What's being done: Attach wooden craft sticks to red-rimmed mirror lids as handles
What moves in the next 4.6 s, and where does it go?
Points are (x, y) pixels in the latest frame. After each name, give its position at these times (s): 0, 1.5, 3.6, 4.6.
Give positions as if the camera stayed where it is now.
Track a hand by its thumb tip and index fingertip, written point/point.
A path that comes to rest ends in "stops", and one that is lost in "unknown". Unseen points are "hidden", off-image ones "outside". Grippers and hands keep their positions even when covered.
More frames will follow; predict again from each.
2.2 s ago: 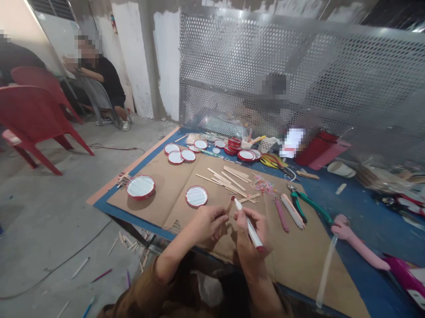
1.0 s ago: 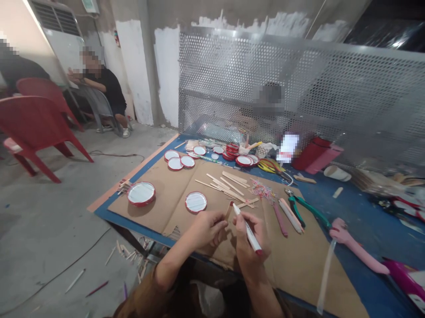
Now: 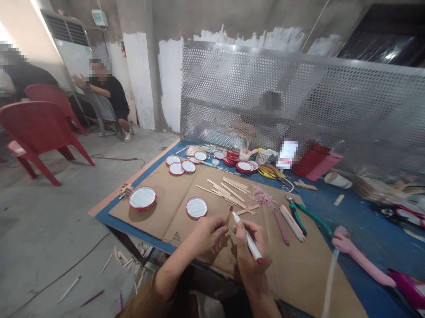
white marker with red end: (248, 238) hidden (271, 238) (271, 238)
pink marker: (282, 227) (282, 227) hidden (256, 241)

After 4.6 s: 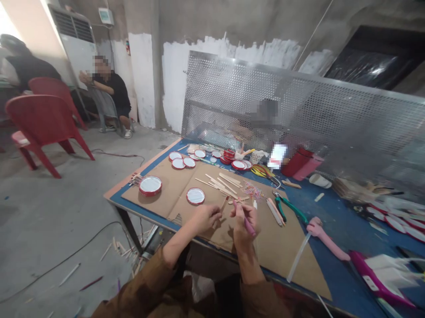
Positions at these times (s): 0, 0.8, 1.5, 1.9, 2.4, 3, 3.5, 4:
pink marker: (246, 221) (242, 221) (240, 220) (241, 220) (242, 220) (252, 204) (259, 210) (259, 210)
light grey marker: (274, 212) (274, 212) (274, 212) (274, 212) (274, 212) (274, 212) (268, 200) (260, 197)
right hand: (250, 206)/(249, 207) (246, 208)/(244, 210) (244, 208)/(242, 209) (245, 208)/(243, 209) (245, 209)/(242, 209) (263, 207)/(255, 201) (285, 206)/(284, 208) (275, 199)/(275, 195)

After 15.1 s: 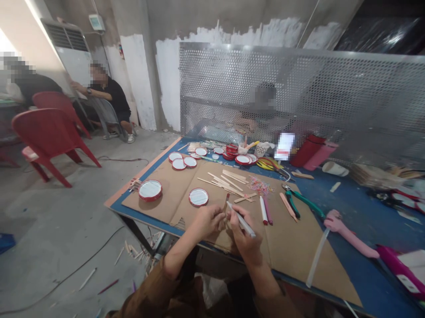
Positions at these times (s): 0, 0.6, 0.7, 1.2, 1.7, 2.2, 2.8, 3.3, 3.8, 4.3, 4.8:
wooden craft stick with red tip: (225, 204) (225, 203) (225, 204) (226, 204) (226, 204) (225, 204) (225, 204) (225, 204) (224, 204) (219, 196) (222, 197)
light grey marker: (242, 220) (243, 220) (242, 220) (242, 219) (243, 219) (243, 220) (244, 220) (244, 220) (243, 220) (261, 212) (280, 195)
right hand: (245, 215)/(242, 209) (246, 216)/(244, 209) (245, 215)/(242, 209) (245, 215)/(243, 209) (246, 213)/(243, 207) (246, 214)/(243, 209) (247, 215)/(244, 208) (247, 215)/(244, 208) (246, 215)/(243, 209) (269, 209)/(265, 198) (294, 210)/(285, 203)

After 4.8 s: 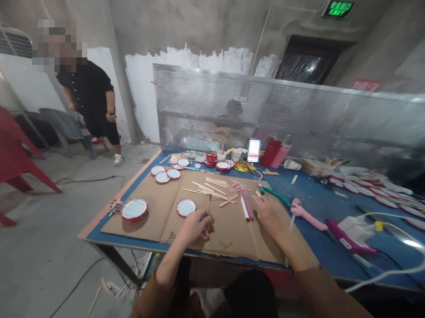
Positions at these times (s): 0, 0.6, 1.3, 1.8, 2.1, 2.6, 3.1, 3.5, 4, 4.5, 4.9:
pink marker: (249, 208) (252, 202) (237, 224) (226, 230) stops
light grey marker: (259, 195) (260, 201) (260, 211) stops
right hand: (272, 206)/(264, 202) (266, 206)/(263, 199) (241, 212)/(239, 213) (232, 219)/(230, 213) stops

